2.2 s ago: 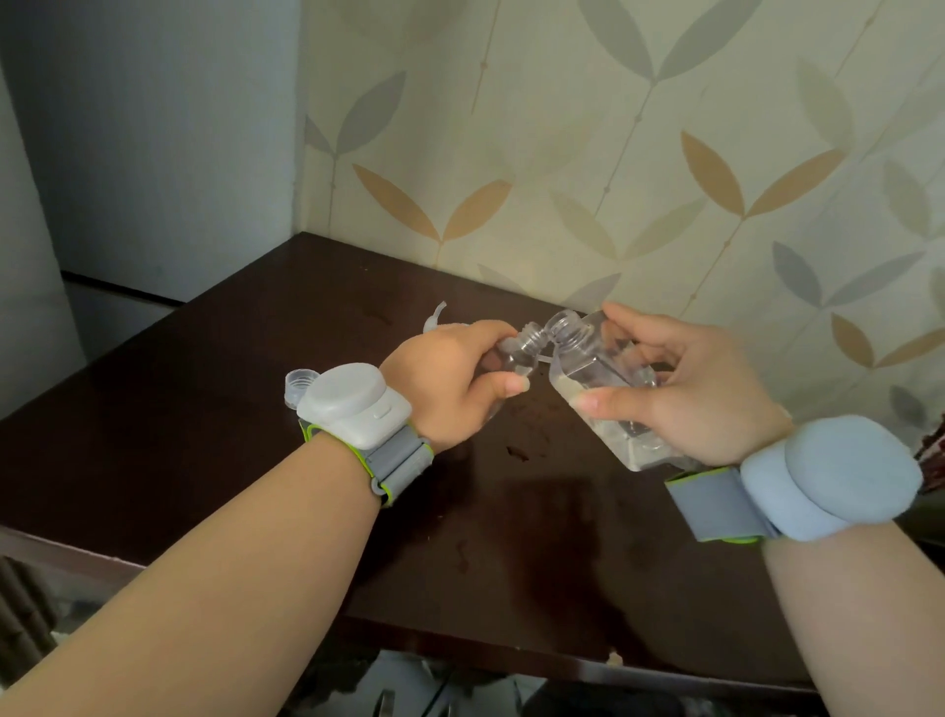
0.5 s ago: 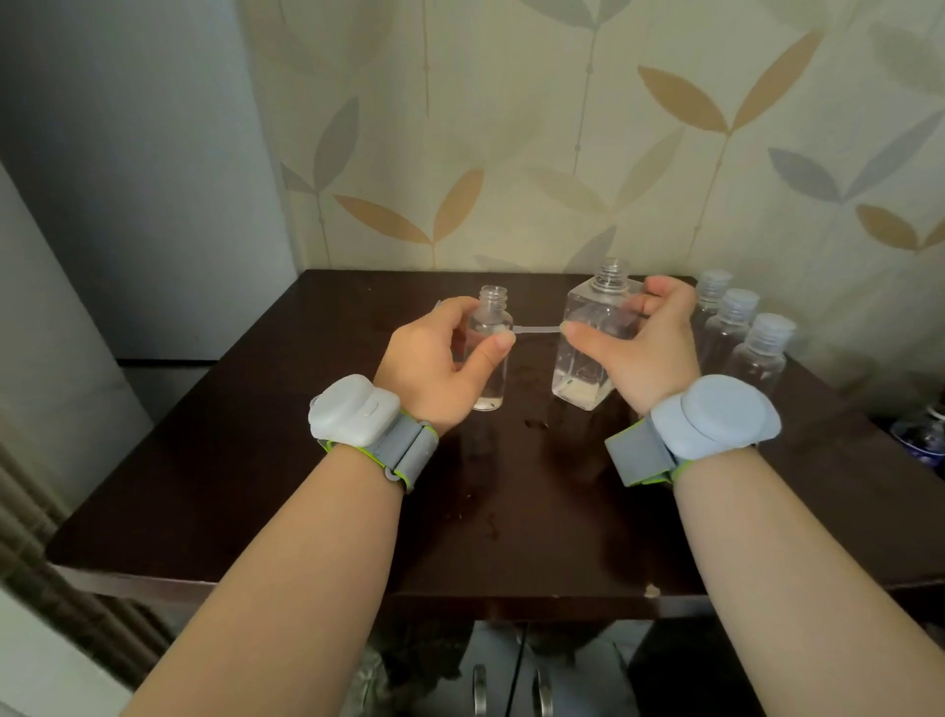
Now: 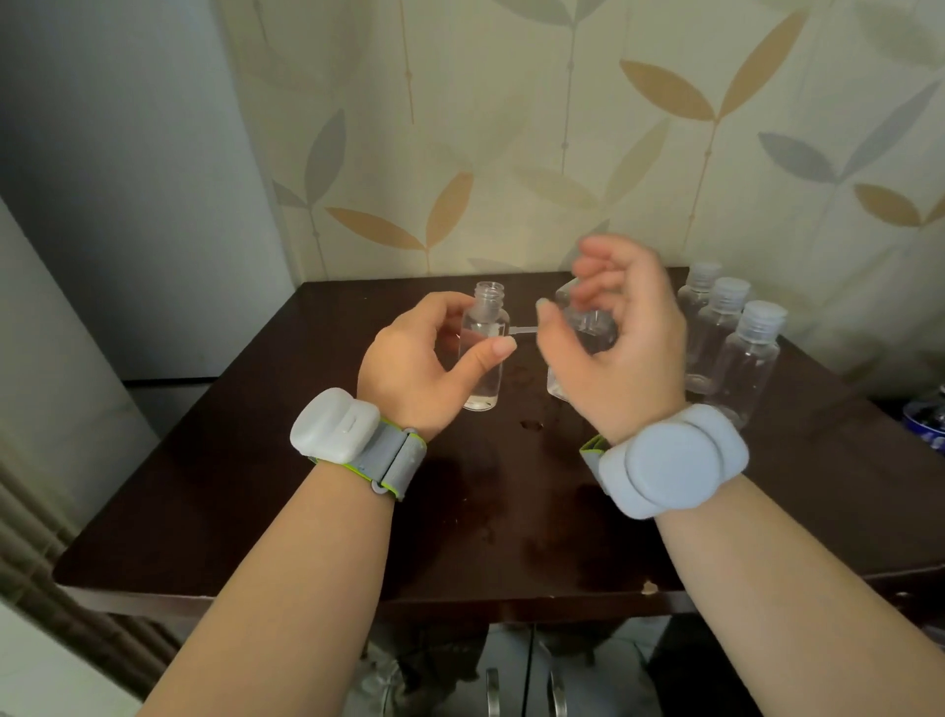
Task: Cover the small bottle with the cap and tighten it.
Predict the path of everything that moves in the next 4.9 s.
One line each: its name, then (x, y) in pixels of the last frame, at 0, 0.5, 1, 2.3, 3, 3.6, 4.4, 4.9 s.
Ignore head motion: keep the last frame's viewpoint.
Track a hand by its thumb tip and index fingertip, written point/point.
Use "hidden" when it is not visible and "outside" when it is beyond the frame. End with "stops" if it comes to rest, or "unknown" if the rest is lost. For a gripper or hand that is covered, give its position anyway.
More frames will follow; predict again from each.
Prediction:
small clear round bottle: (481, 347) (500, 346) (535, 344) (539, 347) (553, 351) (561, 348) (575, 345) (566, 349)
translucent bottle cap: (325, 422) (325, 422) (325, 422) (479, 302) (488, 297) (495, 293) (507, 291) hidden
left hand: (511, 332)/(481, 296) (522, 341)/(512, 302) (369, 375)/(362, 336) (510, 306)/(491, 275) (538, 253)/(482, 300) (544, 271)/(517, 285) (545, 274)/(515, 284) (551, 251)/(463, 292)
right hand: (543, 299)/(575, 241) (469, 377)/(483, 292) (477, 374)/(492, 299) (471, 391)/(471, 305) (474, 390)/(492, 349) (475, 381)/(515, 368) (478, 374)/(507, 356) (473, 383)/(522, 348)

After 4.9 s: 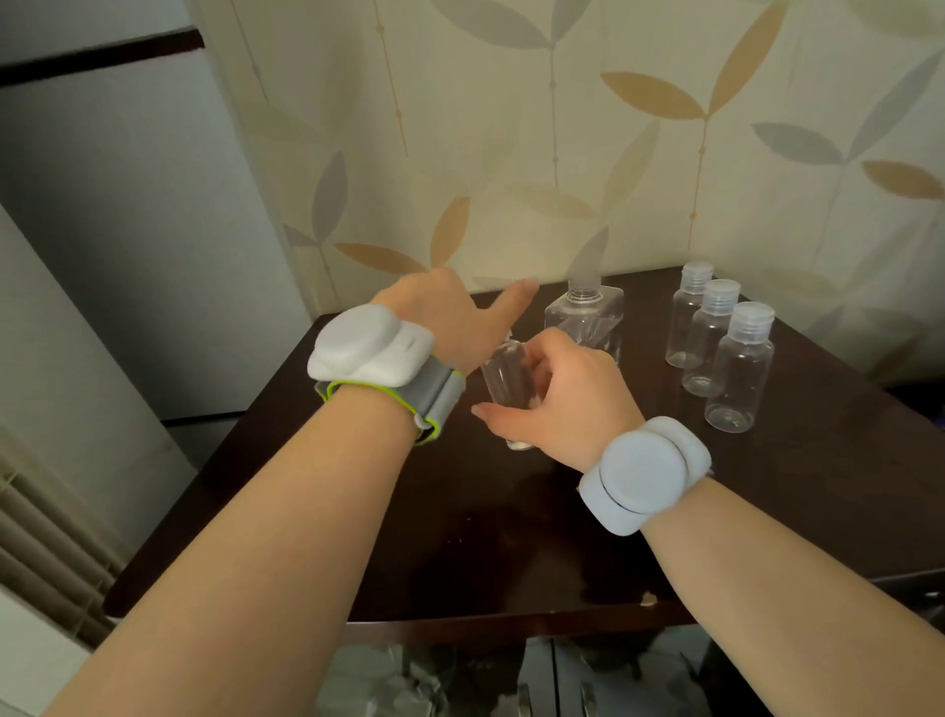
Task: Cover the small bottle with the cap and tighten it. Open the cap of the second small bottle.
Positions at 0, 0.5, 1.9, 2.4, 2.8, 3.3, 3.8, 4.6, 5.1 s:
small clear round bottle: (509, 384) (508, 383) (363, 378) (358, 395) (363, 401) (342, 396) stops
translucent bottle cap: hidden hidden (343, 321) (340, 339) (347, 344) (345, 348) stops
small clear round bottle: (738, 384) (738, 384) (738, 384) (738, 384) (738, 384) (738, 384) (738, 384) (643, 487) (677, 615)
translucent bottle cap: (752, 321) (752, 321) (752, 321) (752, 321) (752, 321) (752, 321) (752, 321) (634, 396) (638, 453)
left hand: (533, 273)/(455, 319) (494, 294)/(469, 329) (366, 316)/(321, 350) (354, 333)/(313, 365) (372, 343)/(334, 376) (394, 315)/(328, 341) (489, 334)/(455, 366) (668, 443)/(658, 371) (609, 444)/(633, 388)
right hand: (470, 406)/(515, 367) (467, 405)/(511, 372) (486, 381)/(491, 381) (491, 386)/(497, 396) (494, 388)/(501, 399) (541, 356)/(547, 367) (698, 361)/(798, 351) (605, 496)/(618, 505) (623, 611)/(608, 573)

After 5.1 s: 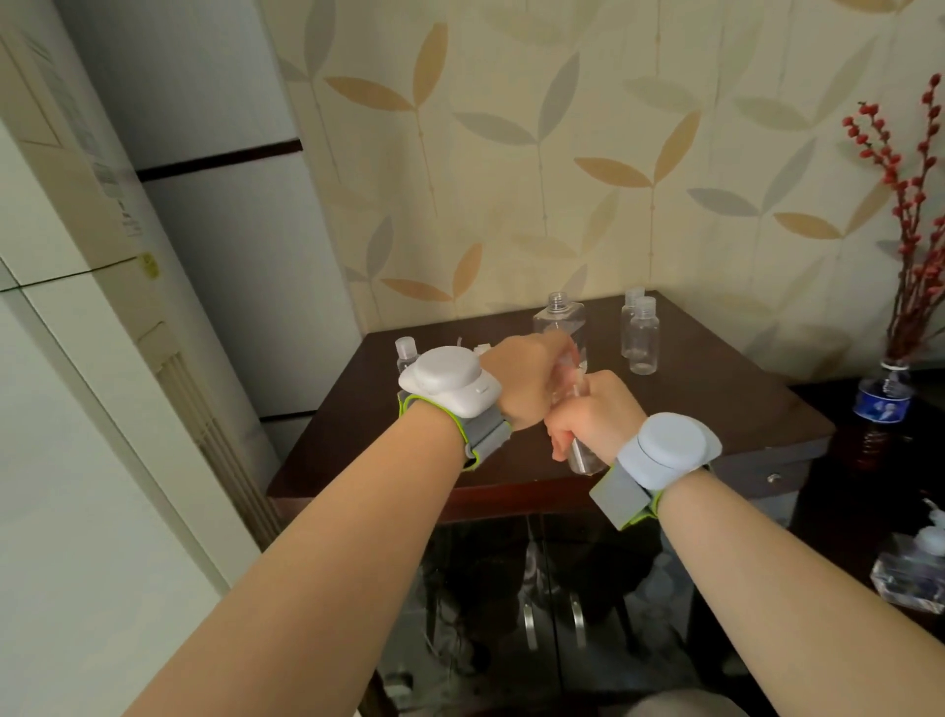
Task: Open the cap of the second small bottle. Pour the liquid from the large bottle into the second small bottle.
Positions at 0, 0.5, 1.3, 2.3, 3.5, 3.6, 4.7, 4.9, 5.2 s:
small clear round bottle: (582, 436) (558, 451) (554, 430) (548, 426) (499, 368) (498, 369) (495, 340) (501, 333) (505, 330)
translucent bottle cap: (573, 378) (561, 364) (542, 339) (456, 369) (475, 395) (476, 393) hidden hidden hidden
left hand: (555, 369)/(570, 346) (569, 374)/(519, 383) (566, 342)/(554, 337) (479, 383)/(468, 364) (477, 388)/(468, 382) (479, 386)/(464, 368) (518, 309)/(499, 312) (522, 302)/(504, 308) (526, 303)/(509, 314)
right hand: (561, 442)/(561, 443) (524, 421)/(534, 444) (538, 447)/(537, 460) (532, 457)/(560, 442) (478, 383)/(494, 358) (478, 383)/(490, 359) (532, 345)/(596, 307) (514, 353)/(583, 310) (525, 347)/(573, 312)

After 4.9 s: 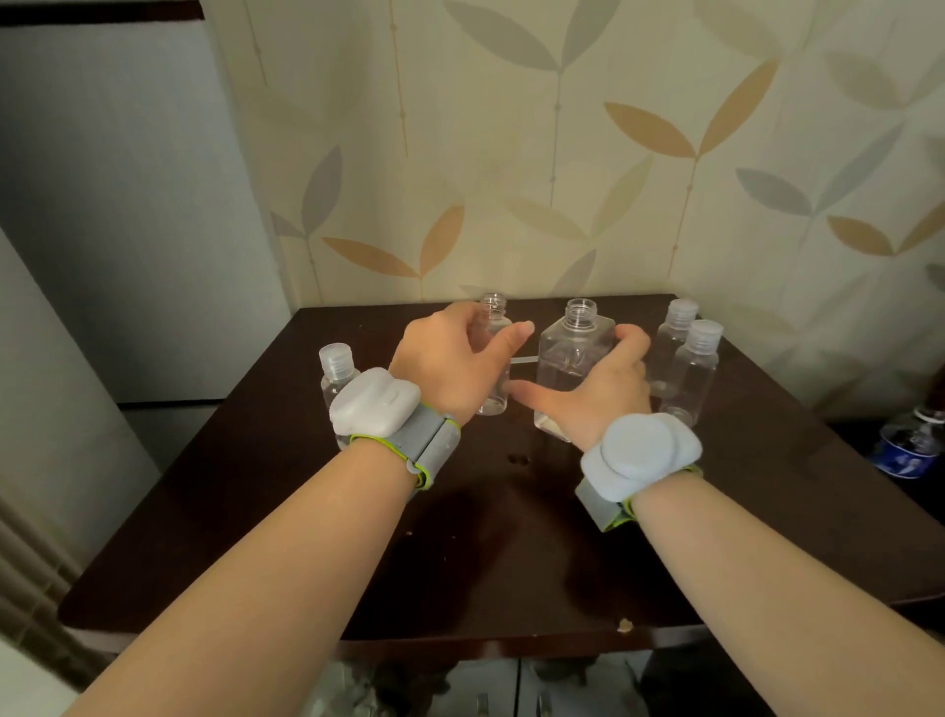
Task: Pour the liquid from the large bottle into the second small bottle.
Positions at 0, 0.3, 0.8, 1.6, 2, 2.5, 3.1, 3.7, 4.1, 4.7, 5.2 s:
large square clear bottle: (573, 367) (569, 361) (572, 336) (560, 345) stops
small clear round bottle: (492, 356) (498, 351) (490, 362) (491, 416) (489, 427) (495, 430) stops
left hand: (529, 312)/(497, 312) (534, 311)/(502, 322) (527, 345)/(497, 338) (558, 407)/(528, 378) (551, 411)/(517, 388) (543, 409)/(528, 394) (543, 409)/(537, 385) stops
right hand: (505, 381)/(609, 325) (519, 370)/(594, 327) (549, 374)/(559, 285) (561, 375)/(553, 313) (551, 367)/(547, 313) (556, 366)/(545, 316) (553, 367)/(542, 318) (566, 367)/(544, 320) stops

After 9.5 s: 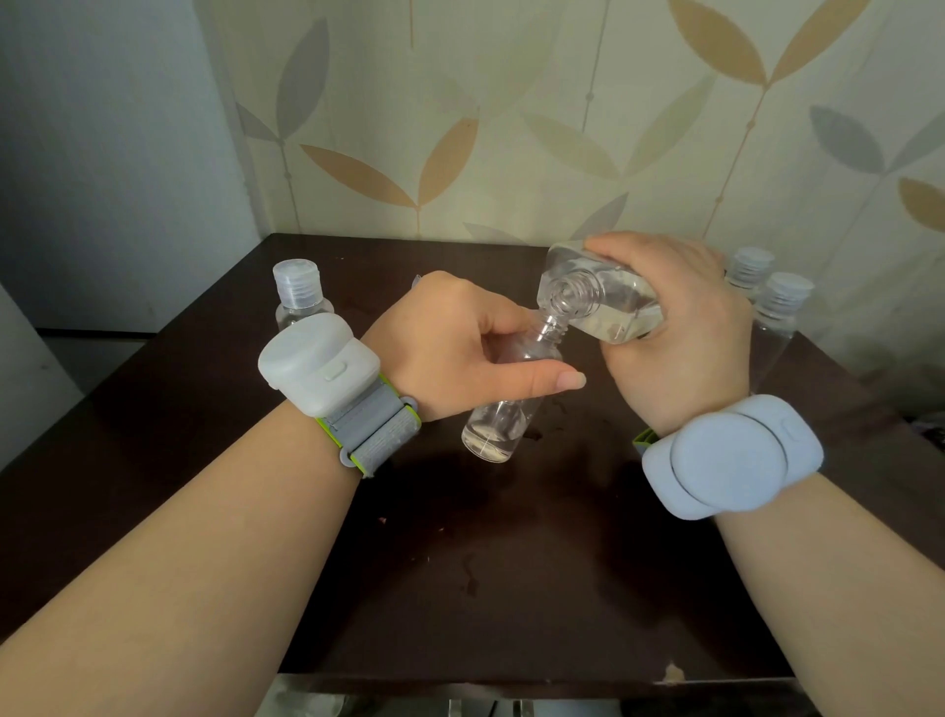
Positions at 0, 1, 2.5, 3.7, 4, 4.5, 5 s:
left hand: (583, 371)/(571, 333) (594, 378)/(569, 339) (591, 373)/(568, 336) (581, 368)/(556, 346) (580, 373)/(563, 347) (586, 374)/(561, 348) (583, 373)/(556, 353)

